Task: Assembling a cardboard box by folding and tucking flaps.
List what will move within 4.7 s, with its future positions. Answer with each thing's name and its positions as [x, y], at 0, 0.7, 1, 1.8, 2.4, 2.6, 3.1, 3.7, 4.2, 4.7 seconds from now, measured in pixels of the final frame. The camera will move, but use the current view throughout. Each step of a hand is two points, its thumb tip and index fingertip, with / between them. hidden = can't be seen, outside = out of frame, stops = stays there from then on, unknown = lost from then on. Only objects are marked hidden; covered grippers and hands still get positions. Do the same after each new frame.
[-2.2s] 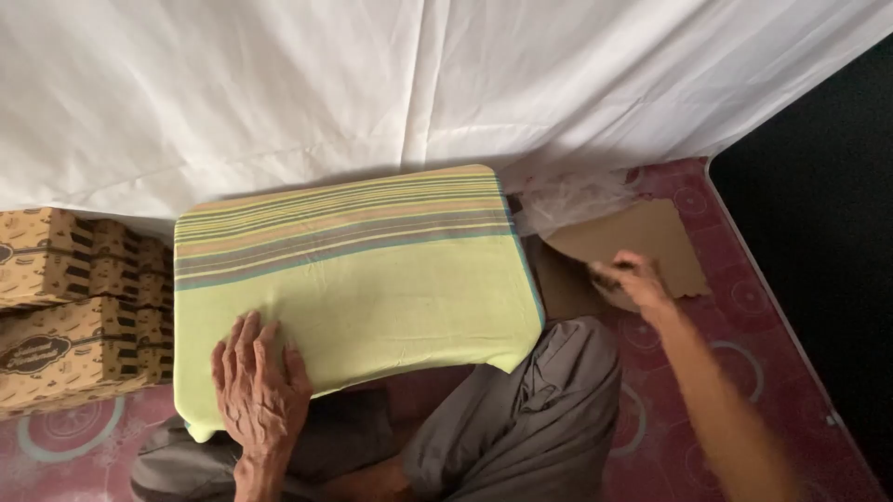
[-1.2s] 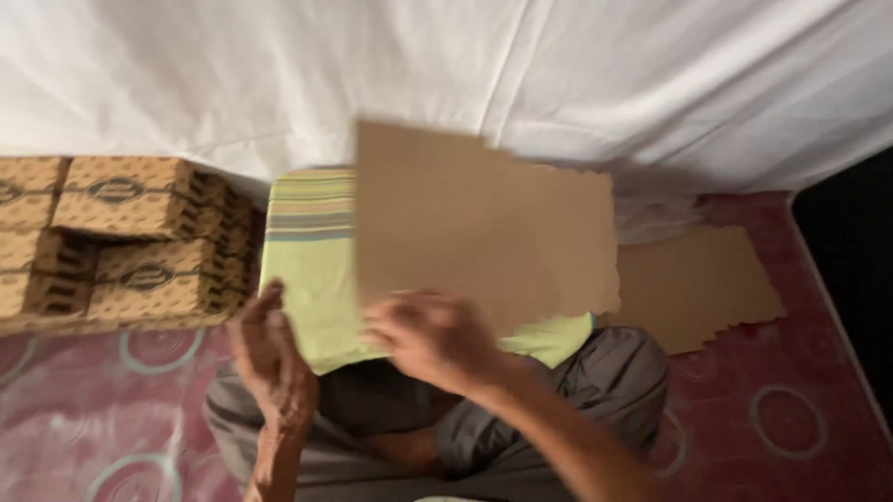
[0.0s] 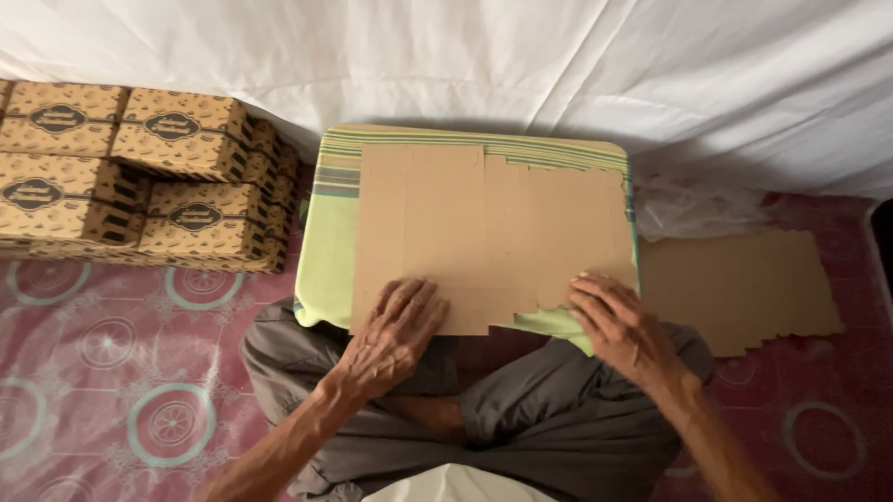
printed brown cardboard box blank: [488, 240] [499, 238] [495, 238] [498, 236] [504, 224] [497, 231] [500, 225] [494, 225] [506, 224] [502, 227]
left hand: [434, 325]/[435, 296] [443, 264]/[428, 246] [429, 266]/[422, 245] [392, 323]/[397, 305] [421, 307]/[408, 264] [426, 319]/[425, 269] [418, 306]/[427, 266] [412, 305]/[451, 269] [416, 311]/[420, 267] [519, 373]/[540, 335]
right hand: [577, 318]/[575, 292] [446, 324]/[450, 291] [433, 327]/[426, 283] [440, 339]/[425, 285] [443, 328]/[426, 280] [475, 341]/[455, 304] [512, 281]/[508, 256] [486, 322]/[473, 282] [517, 328]/[508, 285] [609, 321]/[613, 286]

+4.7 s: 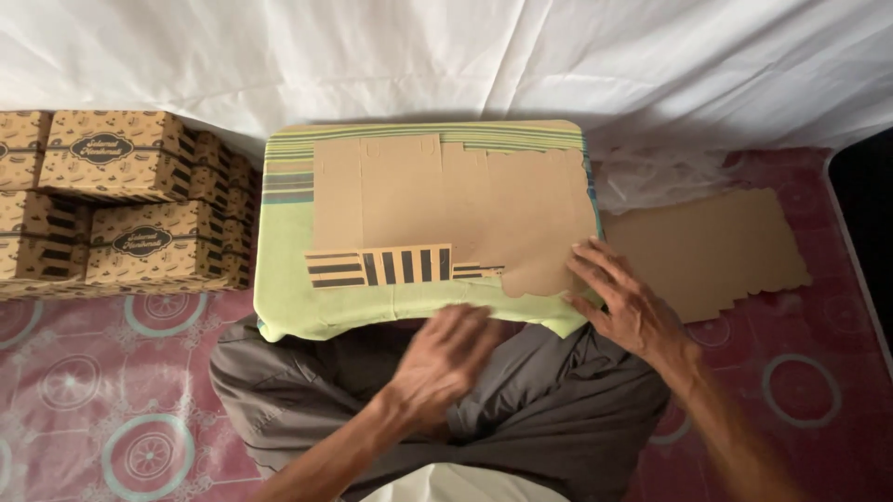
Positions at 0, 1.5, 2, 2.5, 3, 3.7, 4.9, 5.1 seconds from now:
printed brown cardboard box blank: [451, 213] [428, 220] [426, 222] [432, 221] [438, 221] [434, 218] [431, 209] [431, 205]
left hand: [482, 362]/[498, 321] [522, 301]/[518, 295] [511, 285]/[498, 247] [482, 289]/[484, 241] [497, 253]/[492, 254] [523, 285]/[501, 251] [428, 327]/[428, 277] [429, 323]/[428, 265]
right hand: [567, 298]/[568, 262] [563, 321]/[554, 309] [515, 328]/[512, 298] [508, 334]/[495, 291] [568, 315]/[550, 308] [565, 295]/[599, 225] [450, 336]/[457, 286] [443, 329]/[446, 277]

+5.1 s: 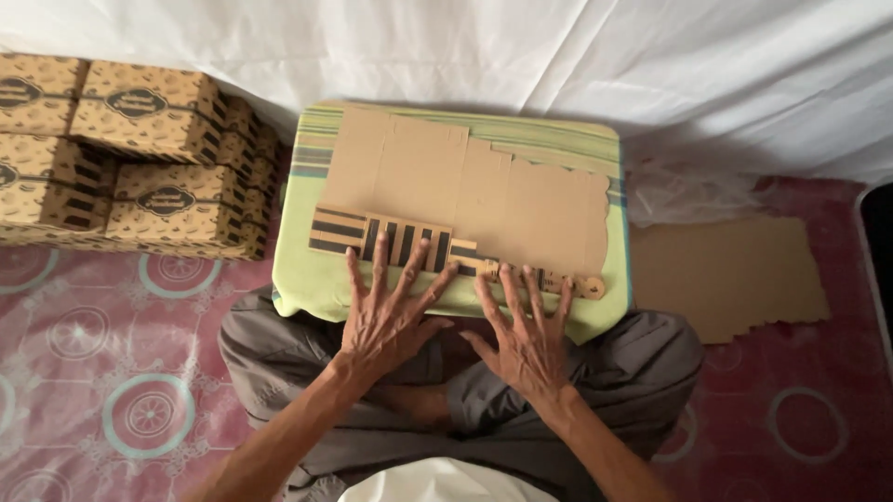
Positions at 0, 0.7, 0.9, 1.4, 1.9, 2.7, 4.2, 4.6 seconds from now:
printed brown cardboard box blank: [466, 204] [466, 200] [465, 198] [459, 220] [474, 228] [470, 236] stops
left hand: [451, 321]/[459, 264] [403, 305]/[378, 249] [407, 308]/[364, 243] [404, 185]/[399, 119] [411, 186]/[404, 127] [392, 196]/[398, 197] [369, 237]/[396, 202] [327, 249]/[334, 208]
right hand: [464, 329]/[474, 278] [497, 321]/[491, 272] [476, 326]/[491, 269] [444, 228]/[441, 193] [453, 241]/[447, 213] [453, 241]/[470, 145] [467, 246]/[437, 221] [479, 251]/[426, 211]

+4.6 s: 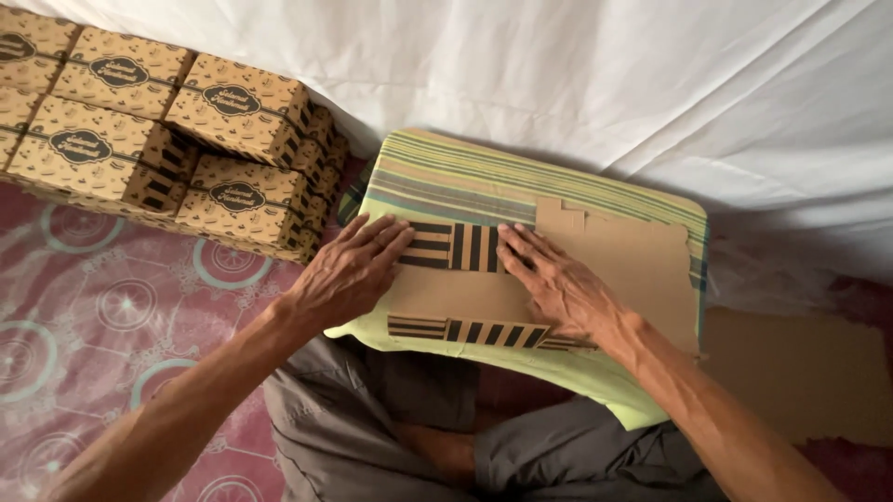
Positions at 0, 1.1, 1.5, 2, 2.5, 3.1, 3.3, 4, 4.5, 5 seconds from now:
printed brown cardboard box blank: [541, 282] [537, 291] [533, 298] [536, 311] [499, 286] [491, 299] [485, 299] [494, 310] [480, 254] [482, 257]
left hand: [398, 268]/[413, 229] [553, 211]/[536, 200] [544, 239]/[561, 219] [562, 331]/[567, 270] [534, 289]/[540, 259] [551, 236]/[520, 245] [582, 262]/[586, 235] [584, 256]/[589, 261] [573, 271]/[569, 264] [561, 282]/[583, 249]
right hand: [541, 295]/[498, 247] [629, 251]/[625, 231] [622, 246]/[627, 239] [616, 257]/[621, 251] [608, 255]/[613, 245] [625, 258]/[622, 250] [636, 261]/[631, 251] [648, 264]/[637, 256] [606, 287]/[599, 268] [587, 297]/[584, 268]

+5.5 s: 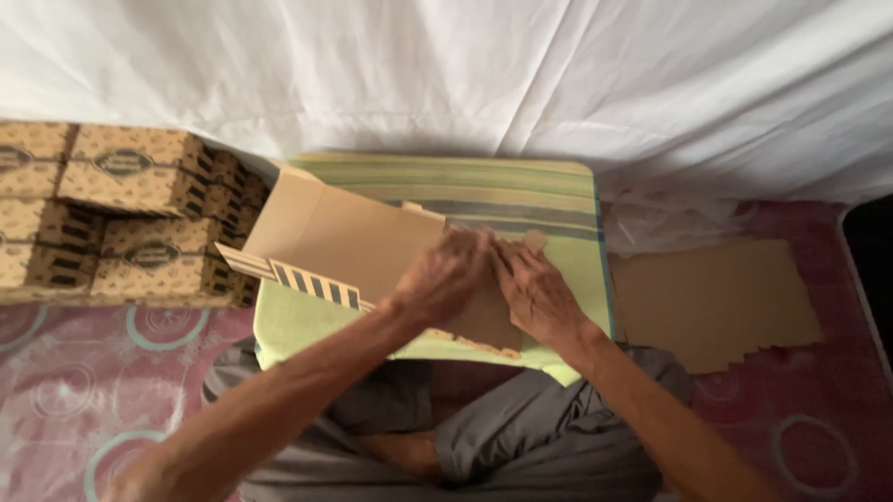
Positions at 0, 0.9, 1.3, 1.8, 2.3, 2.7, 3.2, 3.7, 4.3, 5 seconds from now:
printed brown cardboard box blank: [391, 268] [386, 266] [383, 264] [384, 267] [403, 271] [448, 261] [445, 274] [434, 290] [424, 261] [424, 257]
left hand: [464, 275]/[481, 231] [474, 282]/[501, 234] [478, 278]/[501, 238] [474, 261]/[510, 229] [299, 221]/[290, 221] [338, 237]/[321, 254] [356, 267]/[342, 245] [341, 260]/[328, 240] [325, 232]/[295, 231] [329, 290]/[358, 272]
right hand: [509, 284]/[490, 249] [528, 249]/[532, 228] [529, 270]/[524, 258] [514, 258]/[513, 243] [535, 232]/[523, 228] [520, 189]/[527, 196] [501, 192]/[509, 200] [532, 243]/[466, 249] [519, 251]/[471, 250] [491, 301]/[462, 300]

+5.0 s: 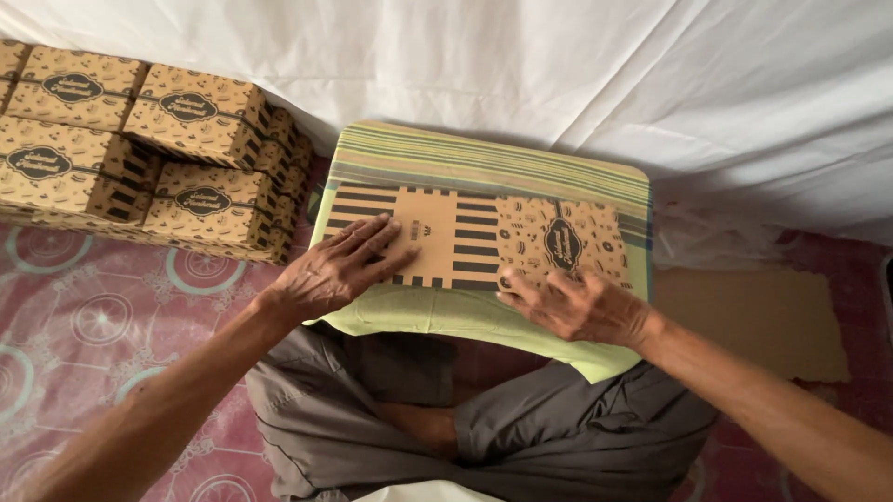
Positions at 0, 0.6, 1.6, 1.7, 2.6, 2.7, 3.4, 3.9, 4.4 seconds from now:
left hand: [384, 262]/[414, 248] [440, 346]/[454, 284] [439, 281]/[416, 300] [422, 289]/[405, 297] [449, 263]/[459, 217] [443, 267]/[448, 217] [447, 268]/[442, 221] stops
right hand: [535, 296]/[506, 291] [525, 309]/[488, 299] [456, 337]/[447, 288] [458, 336]/[444, 288] [454, 329]/[446, 281] [445, 328]/[446, 281] [464, 290]/[469, 291] [546, 300]/[558, 294] [492, 300]/[506, 301]

